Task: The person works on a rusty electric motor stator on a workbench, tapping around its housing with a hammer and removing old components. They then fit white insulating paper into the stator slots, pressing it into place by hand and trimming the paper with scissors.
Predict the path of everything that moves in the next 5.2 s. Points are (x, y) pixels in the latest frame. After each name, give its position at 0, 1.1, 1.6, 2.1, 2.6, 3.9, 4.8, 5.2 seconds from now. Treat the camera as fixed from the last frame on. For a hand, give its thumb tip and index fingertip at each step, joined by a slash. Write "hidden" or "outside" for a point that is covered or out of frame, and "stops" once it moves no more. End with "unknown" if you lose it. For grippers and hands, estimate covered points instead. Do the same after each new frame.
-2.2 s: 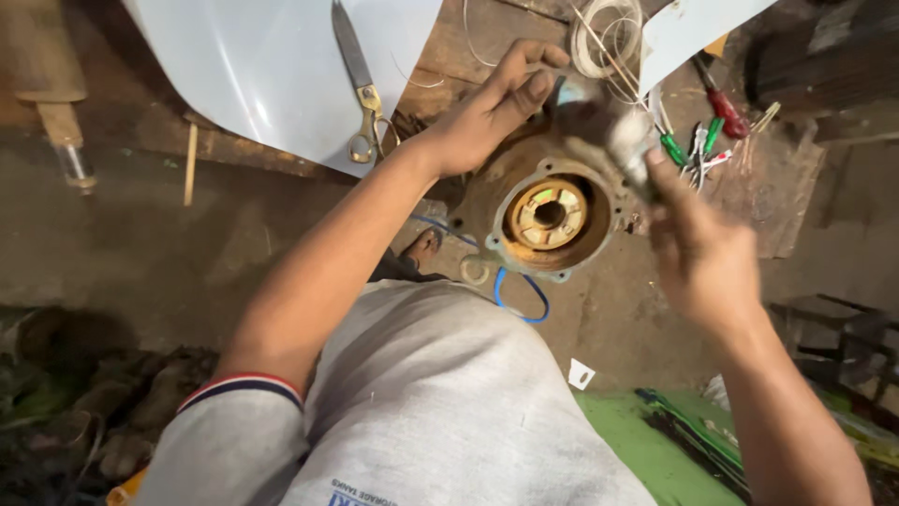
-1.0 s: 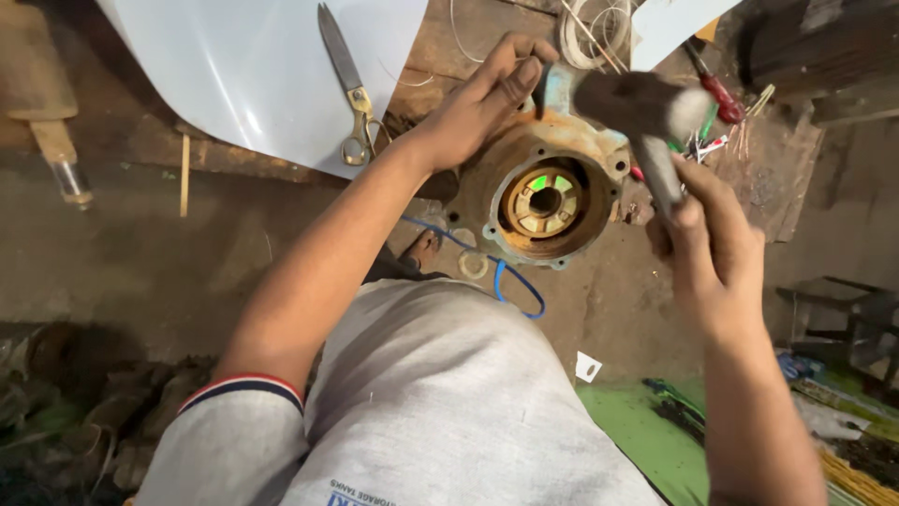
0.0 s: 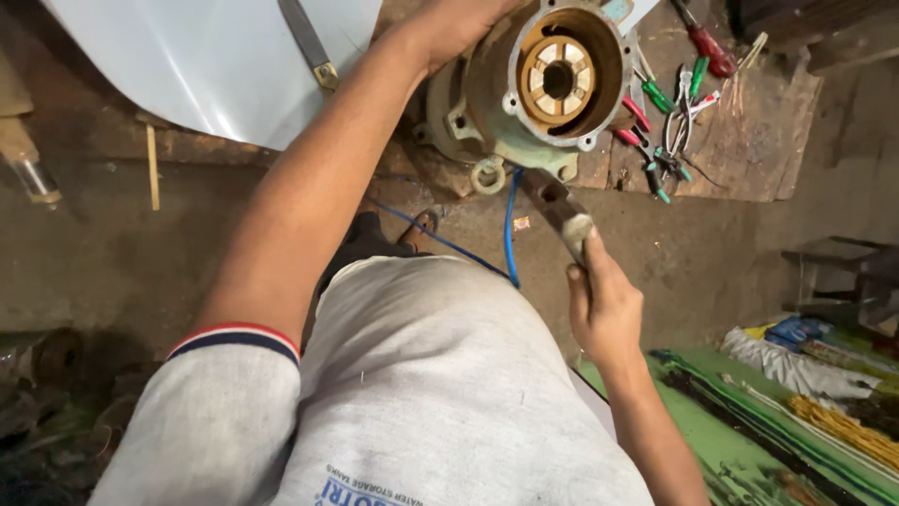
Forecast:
steel hammer: (569, 225) (820, 258) (794, 292) (673, 245) (687, 225) outside (553, 88) (681, 181)
rusty green motor housing: (534, 87) (525, 121) (525, 123) (520, 126) (529, 92) (528, 106) (524, 94) (531, 95)
left hand: outside/(528, 6) (508, 30)/outside (501, 38)/outside (496, 36)/outside outside (563, 23)/outside (547, 15)/outside (507, 16)/outside
right hand: (590, 283)/(605, 249) (707, 314)/(759, 283) (665, 300)/(674, 265) (637, 276)/(650, 255) (630, 302)/(689, 257) (591, 159)/(592, 70) (580, 225)/(607, 150) (654, 283)/(699, 241)

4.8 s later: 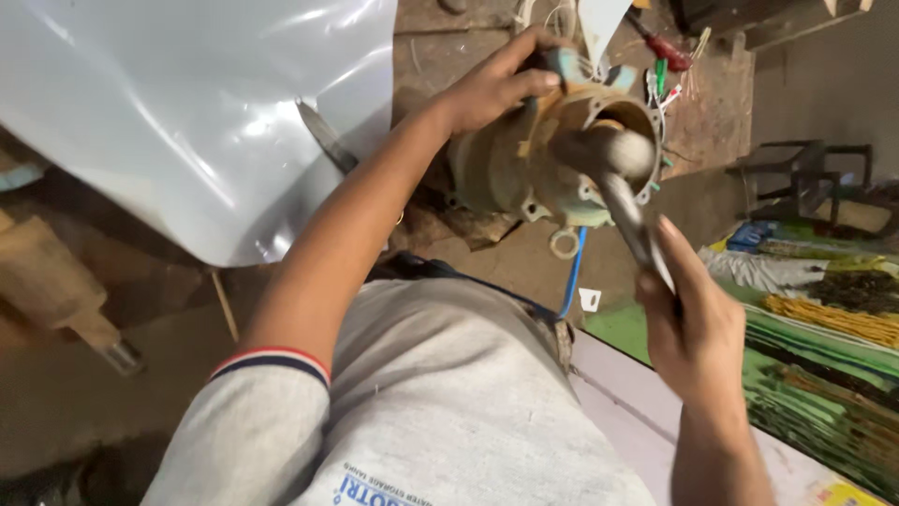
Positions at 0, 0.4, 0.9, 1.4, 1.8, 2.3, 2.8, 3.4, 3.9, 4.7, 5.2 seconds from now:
steel hammer: (618, 186) (690, 202) (611, 188) (613, 159) (614, 149) (599, 147) (591, 134) stops
rusty green motor housing: (551, 157) (557, 158) (564, 155) stops
large white insulating paper sheet: (211, 105) (211, 105) (211, 105) (211, 105) (211, 105) (208, 128) (322, 198) stops
left hand: (552, 84)/(567, 50) (514, 88)/(489, 36) (494, 79)/(494, 27) (494, 59)/(475, 1) (277, 202)/(223, 212) (107, 199)/(82, 205) (344, 219)/(309, 204) (398, 153)/(389, 161) (401, 150)/(393, 151) (403, 152)/(395, 158) (400, 167)/(394, 167)
right hand: (653, 279)/(675, 228) (691, 285)/(717, 243) (635, 250)/(642, 211) (632, 220)/(638, 183) (622, 194)/(638, 165) (592, 165)/(605, 141) (573, 177)/(578, 163) (545, 164)/(546, 159) (550, 181)/(538, 173) (580, 177)/(570, 166) (621, 106)/(612, 92)

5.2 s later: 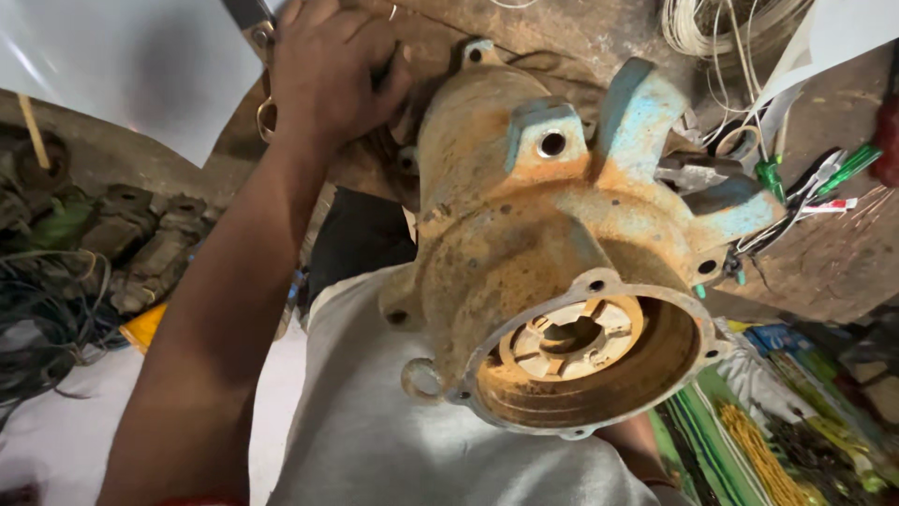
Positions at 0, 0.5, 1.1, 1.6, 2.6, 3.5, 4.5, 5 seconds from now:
left hand: (392, 59)/(383, 53) (398, 38)/(383, 38) (372, 91)/(351, 59) (427, 261)/(397, 186) (401, 238)/(422, 161) (358, 187)/(359, 138) (543, 393)/(578, 238) (570, 377)/(552, 263)
right hand: (753, 191)/(764, 157) (604, 229)/(612, 203) (640, 177)/(652, 160) outside/(674, 402) (462, 300)/(468, 310) (461, 302)/(466, 299) (619, 198)/(613, 214) (605, 188)/(607, 212)

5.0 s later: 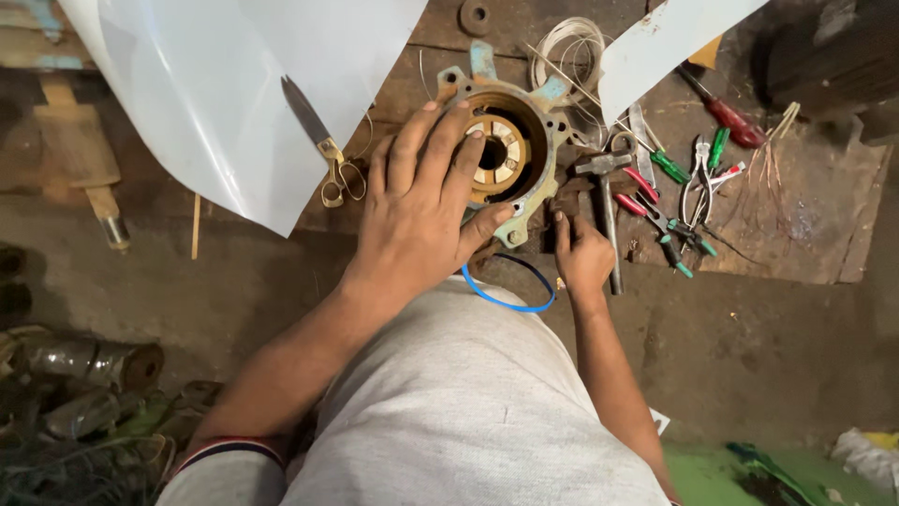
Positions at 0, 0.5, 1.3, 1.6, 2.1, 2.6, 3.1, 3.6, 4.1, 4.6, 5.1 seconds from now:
steel hammer: (605, 197) (605, 197) (605, 197) (605, 197) (605, 197) (605, 197) (601, 183) (605, 192) (605, 260) (613, 244) (616, 231)
rusty green motor housing: (492, 157) (492, 157) (492, 157) (492, 157) (492, 157) (492, 157) (492, 157) (492, 157) (490, 178) (481, 177) (481, 169)
left hand: (511, 208)/(474, 143) (493, 224)/(478, 172) (501, 225)/(496, 163) (458, 244)/(424, 173) (456, 266)/(418, 169) (420, 214)/(411, 165) (422, 211)/(404, 148) (448, 129)/(434, 72) (478, 116)/(466, 65) (468, 113)/(465, 67) (465, 94)/(460, 55)
right hand: (558, 210)/(571, 231) (547, 194)/(558, 202) (547, 193)/(555, 196) (548, 193)/(558, 205) (556, 194)/(566, 202) (562, 190)/(573, 189) (617, 190)/(618, 195) (613, 224)/(625, 226) (601, 293)/(619, 259) (617, 283)/(625, 260) (616, 252)/(630, 220)

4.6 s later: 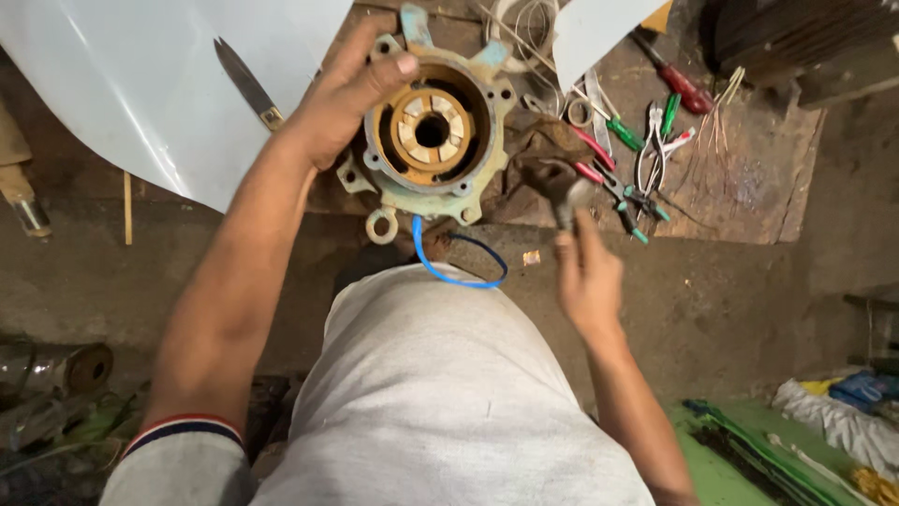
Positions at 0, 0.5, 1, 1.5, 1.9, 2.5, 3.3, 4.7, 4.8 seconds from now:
steel hammer: (562, 198) (567, 176) (563, 157) (550, 153) stops
left hand: (413, 69)/(410, 22) (409, 49)/(405, 11) (361, 85)/(367, 81) (364, 149)/(352, 124) (378, 164)/(362, 141) (359, 188)/(368, 117) (359, 171)/(365, 95) (342, 133)/(364, 120) (342, 134)/(362, 113)
right hand: (573, 247)/(581, 224) (572, 217)/(585, 184) (566, 183)/(583, 158) (546, 150)/(567, 129) (552, 143)/(575, 127) (563, 157)/(601, 145) (555, 153)/(584, 138) (543, 158)/(577, 140) (542, 158)/(576, 140)

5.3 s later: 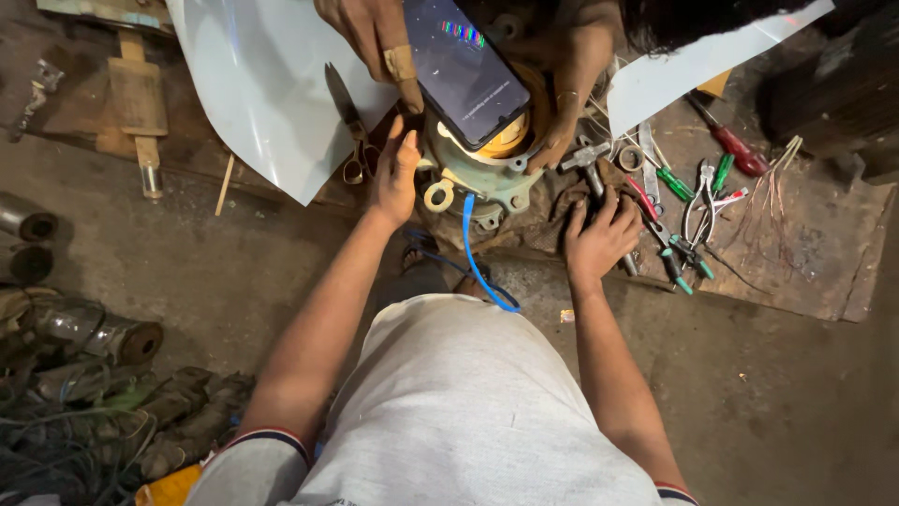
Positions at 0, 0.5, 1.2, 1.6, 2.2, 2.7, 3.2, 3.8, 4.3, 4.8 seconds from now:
rusty green motor housing: (485, 152) (485, 152) (485, 152) (485, 152) (485, 152) (485, 152) (485, 152) (485, 152) (510, 73) (529, 45)
left hand: (415, 129)/(403, 103) (415, 137)/(408, 108) (416, 138)/(408, 104) (418, 140)/(418, 106) (426, 136)/(410, 116) (421, 136)/(408, 117) (415, 138)/(405, 115) (476, 209)/(474, 133) (511, 96)/(534, 38) unknown
right hand: (581, 185)/(618, 167) (580, 190)/(616, 172) (580, 190)/(616, 173) (578, 190)/(614, 172) (578, 190)/(614, 170) (581, 195)/(613, 177) (579, 195)/(614, 178) (548, 210)/(581, 158) (596, 87)/(594, 48) (569, 134)/(568, 120)

